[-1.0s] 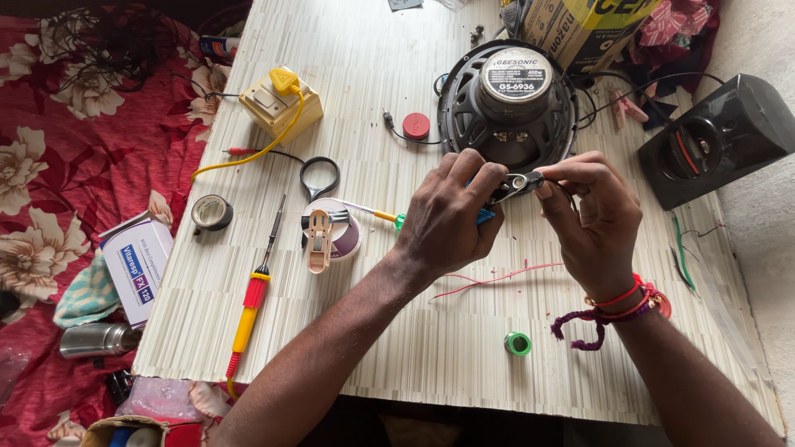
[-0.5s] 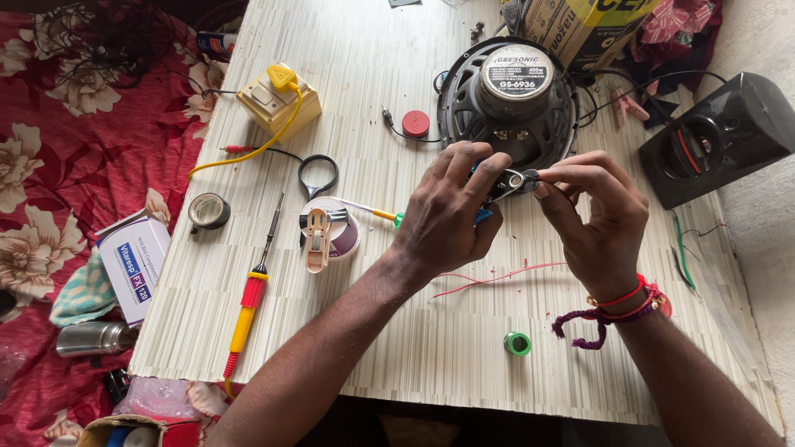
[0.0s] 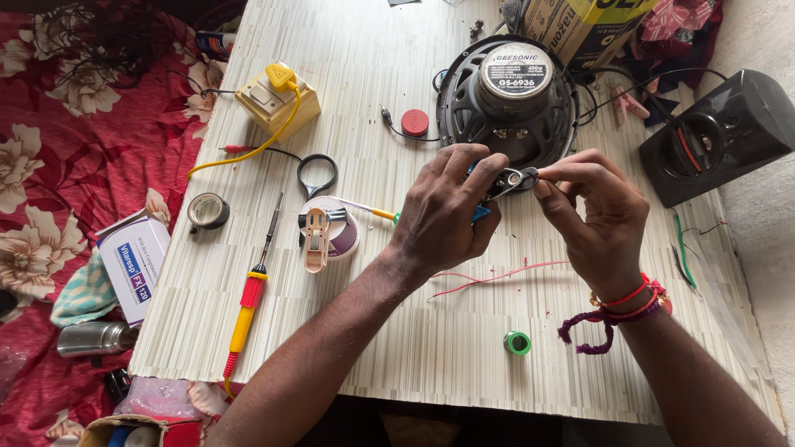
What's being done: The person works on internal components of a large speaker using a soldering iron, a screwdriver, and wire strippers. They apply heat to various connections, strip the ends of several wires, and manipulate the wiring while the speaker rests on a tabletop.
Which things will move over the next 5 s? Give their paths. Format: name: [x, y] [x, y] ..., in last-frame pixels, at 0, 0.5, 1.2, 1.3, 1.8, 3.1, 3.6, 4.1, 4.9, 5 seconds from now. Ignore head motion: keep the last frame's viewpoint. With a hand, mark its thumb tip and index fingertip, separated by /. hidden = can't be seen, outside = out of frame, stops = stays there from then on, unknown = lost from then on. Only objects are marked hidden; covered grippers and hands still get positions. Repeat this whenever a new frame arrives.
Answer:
blue-handled wire stripper: [501, 187] [502, 188] [505, 192] [506, 195] [506, 209] [502, 205] [480, 188] [468, 192] [466, 201] [465, 201]
short black cable with beige RCA plug: hidden hidden hidden hidden [651, 193] [681, 190] [595, 190] [521, 191] [538, 230] [537, 231]
left hand: [487, 206]/[502, 159] [486, 204]/[503, 165] [493, 212]/[493, 183] [496, 215]/[498, 186] [513, 230]/[505, 223] [514, 219]/[511, 217] [502, 205]/[507, 188] [505, 201]/[502, 194] [506, 205]/[505, 203] [507, 206]/[505, 206]
right hand: [537, 189]/[540, 175] [541, 188]/[540, 176] [532, 187]/[532, 179] [537, 188]/[539, 179] [539, 201]/[551, 180] [554, 202]/[592, 208] [561, 179]/[543, 164] [532, 193]/[531, 187] [531, 211]/[541, 180] [530, 214]/[536, 182]

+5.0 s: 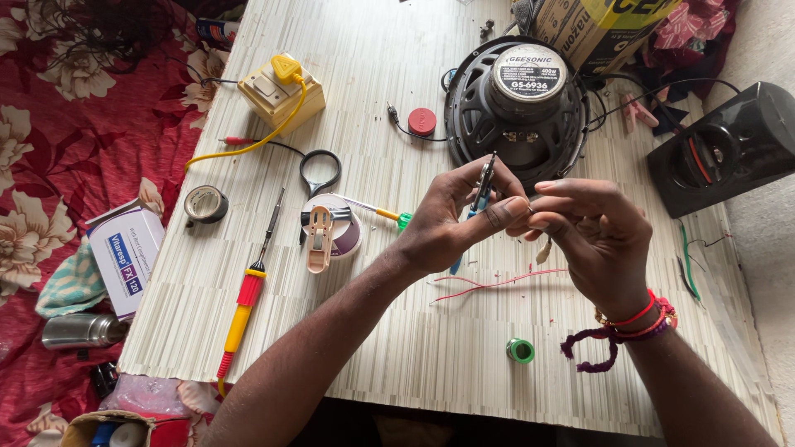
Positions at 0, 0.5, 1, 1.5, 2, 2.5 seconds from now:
short black cable with beige RCA plug: [549, 236] [545, 247] [545, 250] [550, 253] [546, 252] [544, 246]
right hand: [542, 218]/[549, 186] [540, 225]/[538, 187] [536, 225]/[526, 203] [542, 220]/[539, 194] [536, 219]/[541, 196] [542, 209]/[548, 190]

